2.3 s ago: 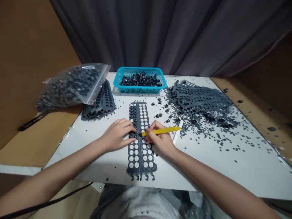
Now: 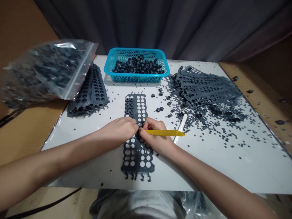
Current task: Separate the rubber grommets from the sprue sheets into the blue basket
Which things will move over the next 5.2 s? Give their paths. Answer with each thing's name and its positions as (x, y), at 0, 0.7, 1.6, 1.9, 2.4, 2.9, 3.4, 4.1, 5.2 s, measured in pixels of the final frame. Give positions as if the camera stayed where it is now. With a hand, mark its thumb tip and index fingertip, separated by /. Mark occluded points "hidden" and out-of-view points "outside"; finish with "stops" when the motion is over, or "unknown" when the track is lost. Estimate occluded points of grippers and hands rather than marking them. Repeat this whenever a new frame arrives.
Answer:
yellow craft knife: (163, 133) (164, 134) (161, 122) (161, 122) (160, 120) (158, 117) (161, 112) (161, 117) (159, 113)
left hand: (132, 131)/(131, 134) (126, 116)/(126, 117) (135, 129)/(133, 127) (133, 123)/(130, 127) (129, 112)/(132, 114) (131, 121)/(131, 125) (128, 107)/(127, 113) (170, 85)/(162, 96) (141, 69)/(142, 67)
right hand: (142, 130)/(146, 133) (141, 128)/(146, 131) (140, 124)/(144, 124) (141, 124)/(145, 125) (140, 118)/(144, 121) (140, 119)/(143, 120) (139, 112)/(144, 115) (139, 114)/(140, 113) (141, 116)/(141, 117)

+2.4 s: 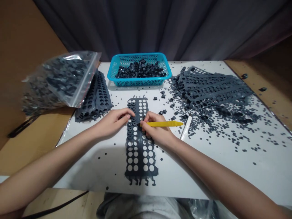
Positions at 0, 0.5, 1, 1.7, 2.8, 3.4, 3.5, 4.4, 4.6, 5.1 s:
yellow craft knife: (162, 124) (160, 121) (162, 116) (162, 122) (159, 118) (159, 115) (159, 116) (159, 113) (158, 108) (154, 106)
left hand: (131, 116)/(135, 118) (134, 124)/(135, 129) (130, 111)/(130, 116) (171, 88)/(164, 99) (141, 73)/(143, 71) (133, 121)/(133, 122) (133, 120)/(133, 122) (130, 112)/(130, 113) (130, 111)/(132, 111) (132, 107)/(136, 108)
right hand: (142, 121)/(146, 125) (142, 122)/(146, 124) (142, 116)/(146, 119) (141, 118)/(142, 117) (144, 119)/(144, 120) (143, 118)/(144, 120) (143, 118)/(144, 119) (143, 117)/(144, 116) (143, 113)/(143, 113) (141, 112)/(143, 113)

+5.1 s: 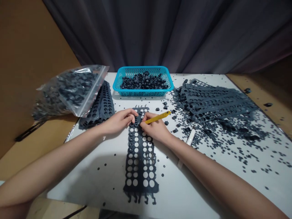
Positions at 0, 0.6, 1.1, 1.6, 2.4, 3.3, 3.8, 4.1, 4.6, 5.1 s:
yellow craft knife: (156, 118) (158, 119) (158, 119) (161, 118) (159, 116) (158, 115) (158, 115) (158, 115) (160, 113) (156, 109)
left hand: (135, 117)/(138, 118) (136, 124)/(134, 127) (135, 117)/(135, 118) (132, 112)/(135, 112) (132, 115)/(139, 116) (137, 120)/(135, 124) (135, 115)/(134, 116) (135, 112)/(134, 114) (135, 108)/(136, 110) (132, 104)/(136, 110)
right hand: (143, 123)/(145, 124) (144, 124)/(146, 124) (144, 123)/(146, 124) (144, 121)/(145, 120) (144, 120)/(145, 121) (143, 120)/(146, 121) (144, 119)/(146, 120) (144, 120)/(145, 120) (144, 116)/(145, 116) (143, 116)/(144, 116)

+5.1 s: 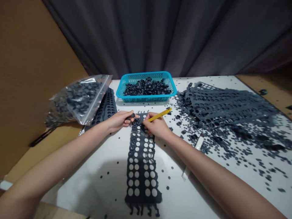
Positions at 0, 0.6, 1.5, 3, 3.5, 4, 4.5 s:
left hand: (135, 111)/(138, 117) (165, 105)/(171, 99) (137, 126)/(139, 124) (137, 120)/(140, 119) (139, 120)/(139, 122) (130, 109)/(133, 109) (133, 121)/(135, 118)
right hand: (145, 122)/(147, 122) (145, 123)/(147, 123) (146, 122)/(147, 122) (145, 119)/(147, 119) (145, 119)/(147, 120) (145, 119)/(146, 120) (141, 118)/(142, 119)

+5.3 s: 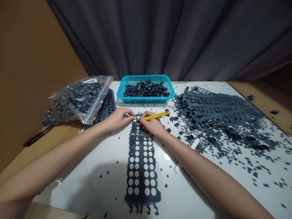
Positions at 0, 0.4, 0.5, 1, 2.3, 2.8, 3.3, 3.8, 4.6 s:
left hand: (133, 116)/(134, 116) (134, 125)/(136, 123) (134, 124)/(133, 124) (130, 109)/(131, 110) (135, 129)/(134, 129) (134, 130)/(132, 128) (131, 126)/(132, 129) (139, 99)/(140, 104) (141, 89)/(144, 86)
right hand: (141, 119)/(142, 120) (140, 121)/(142, 123) (141, 122)/(142, 123) (140, 122)/(143, 124) (139, 125)/(142, 126) (139, 125)/(143, 126) (139, 125)/(143, 126) (141, 123)/(143, 125) (142, 122)/(144, 123)

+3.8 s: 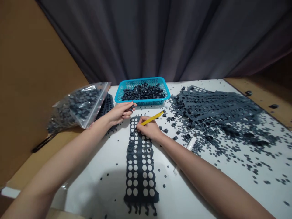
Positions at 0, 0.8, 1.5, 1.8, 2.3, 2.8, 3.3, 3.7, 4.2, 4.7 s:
yellow craft knife: (151, 119) (153, 119) (148, 119) (145, 121) (144, 122) (145, 122) (145, 122) (147, 117) (156, 133) (154, 135)
left hand: (135, 103)/(136, 107) (138, 93)/(140, 89) (130, 136)/(133, 133) (133, 136)/(132, 133) (134, 135)/(135, 133) (131, 131)/(133, 133) (123, 129)/(126, 131) (120, 130)/(127, 136) (126, 136)/(131, 135) (131, 140)/(133, 140)
right hand: (139, 125)/(140, 127) (140, 124)/(141, 125) (138, 117)/(139, 127) (137, 120)/(139, 130) (135, 122)/(137, 129) (137, 121)/(139, 129) (134, 122)/(139, 131) (132, 118)/(134, 124) (142, 139)/(140, 139) (140, 138)/(138, 140)

